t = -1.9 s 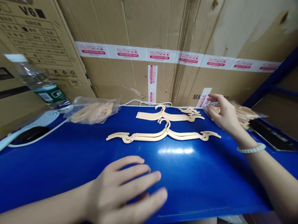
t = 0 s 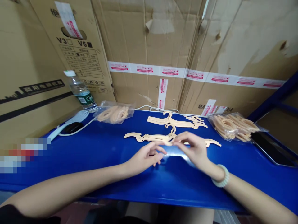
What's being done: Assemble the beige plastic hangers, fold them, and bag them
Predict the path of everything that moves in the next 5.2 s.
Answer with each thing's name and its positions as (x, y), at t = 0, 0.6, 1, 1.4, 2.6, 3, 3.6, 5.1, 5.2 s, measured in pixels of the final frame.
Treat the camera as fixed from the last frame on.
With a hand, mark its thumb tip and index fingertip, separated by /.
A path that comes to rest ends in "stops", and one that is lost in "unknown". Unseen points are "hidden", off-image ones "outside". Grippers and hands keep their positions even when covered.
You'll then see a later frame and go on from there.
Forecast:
beige plastic hanger body: (169, 122) (168, 122) (170, 117) (177, 119) (171, 121) (182, 110) (172, 138) stops
small curved beige hanger extension: (161, 141) (141, 131) (135, 125) (133, 120) (130, 122) (132, 114) (131, 143) (135, 136) (135, 136)
left hand: (165, 155)/(166, 148) (153, 133)/(148, 138) (150, 127)/(146, 128) (142, 120)/(139, 122) (141, 124)/(135, 126) (148, 134)/(150, 127) (161, 177)/(166, 159) unknown
right hand: (176, 141)/(177, 141) (188, 127)/(185, 125) (187, 126)/(188, 127) (190, 128)/(189, 125) (187, 132)/(187, 131) (194, 129)/(194, 125) (191, 144)/(194, 145) (201, 127)/(200, 126) (202, 127)/(202, 125)

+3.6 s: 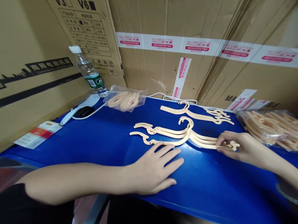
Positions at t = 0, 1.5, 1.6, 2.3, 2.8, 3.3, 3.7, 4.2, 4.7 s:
small curved beige hanger extension: (142, 136) (147, 129) stops
right hand: (216, 148)/(218, 148) (234, 129)/(232, 126) (236, 128)/(234, 126) (244, 124)/(241, 123) (245, 124)/(242, 122) (247, 123)/(243, 122) (243, 125)/(237, 124) (241, 125)/(235, 124) (242, 124)/(237, 122)

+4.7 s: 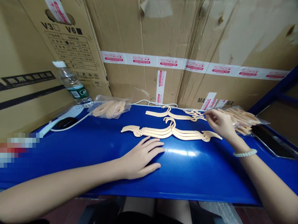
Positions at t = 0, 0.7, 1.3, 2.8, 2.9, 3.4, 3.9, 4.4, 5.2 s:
small curved beige hanger extension: hidden hidden hidden (196, 113) (196, 113) (194, 113) (193, 115) (196, 110) (140, 125)
left hand: (159, 164)/(166, 151) (159, 165)/(165, 153) (159, 165)/(164, 153) (159, 164)/(165, 153) (159, 164)/(165, 153) (159, 164)/(165, 153) (159, 165)/(165, 154) (160, 163)/(166, 154) (152, 131)/(149, 135)
right hand: (207, 116)/(204, 116) (204, 118)/(202, 118) (205, 117)/(202, 117) (206, 117)/(201, 113) (205, 116)/(199, 113) (204, 117)/(196, 113) (199, 116)/(196, 116) (202, 110)/(200, 110) (188, 121)/(187, 118)

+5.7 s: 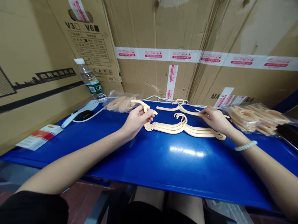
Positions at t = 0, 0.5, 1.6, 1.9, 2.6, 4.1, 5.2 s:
beige plastic hanger body: (180, 108) (189, 102) (191, 115) (189, 114) (185, 109) (183, 134) (186, 130)
small curved beige hanger extension: (143, 105) (139, 105) (146, 109) (145, 110) (137, 107) (141, 133) (146, 125)
left hand: (156, 110)/(151, 112) (152, 109)/(149, 109) (154, 114)/(149, 116) (153, 116)/(149, 117) (151, 114)/(146, 114) (171, 160)/(174, 147) (169, 154)/(172, 135)
right hand: (200, 115)/(200, 116) (208, 120)/(207, 118) (207, 122)/(207, 119) (206, 122)/(206, 120) (204, 124)/(205, 122) (210, 137)/(210, 138) (189, 135)/(191, 123)

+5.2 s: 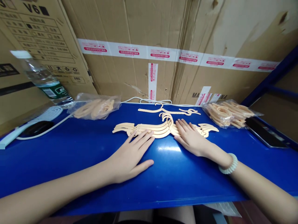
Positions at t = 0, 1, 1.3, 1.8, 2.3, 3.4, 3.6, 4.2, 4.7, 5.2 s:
small curved beige hanger extension: (186, 111) (186, 111) (186, 111) (186, 111) (186, 111) (186, 111) (186, 111) (186, 111) (186, 111) (194, 109)
left hand: (153, 161)/(156, 138) (153, 158)/(155, 136) (153, 158)/(156, 139) (153, 156)/(155, 139) (153, 159)/(158, 144) (152, 166)/(161, 157) stops
right hand: (174, 136)/(175, 123) (175, 132)/(176, 120) (175, 133)/(176, 120) (175, 132)/(175, 120) (176, 130)/(175, 118) (176, 150)/(186, 150) (177, 151)/(188, 153) (198, 112)/(199, 114) (200, 112)/(194, 112) (201, 112)/(194, 112)

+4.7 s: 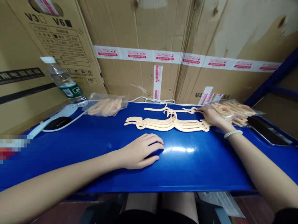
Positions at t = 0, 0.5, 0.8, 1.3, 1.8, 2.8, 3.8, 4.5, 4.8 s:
beige plastic hanger body: (166, 108) (166, 108) (166, 108) (166, 108) (167, 107) (180, 104) (181, 113) (174, 112) (172, 104)
small curved beige hanger extension: (190, 110) (196, 109) (196, 104) (145, 119) (136, 117) (125, 108) (133, 109) (127, 112) (124, 111)
left hand: (158, 157)/(165, 151) (158, 157)/(164, 151) (159, 155)/(165, 149) (156, 126)/(152, 130) (145, 120)/(143, 123) (142, 113)/(138, 114) (145, 115)/(141, 117) (143, 118)/(137, 119) (139, 115)/(138, 112)
right hand: (202, 111)/(196, 111) (203, 112)/(197, 111) (204, 109)/(197, 107) (165, 138)/(156, 132) (187, 113)/(184, 111) (195, 114)/(195, 113) (194, 115)/(194, 115) (190, 121)/(191, 120) (192, 120)/(191, 118)

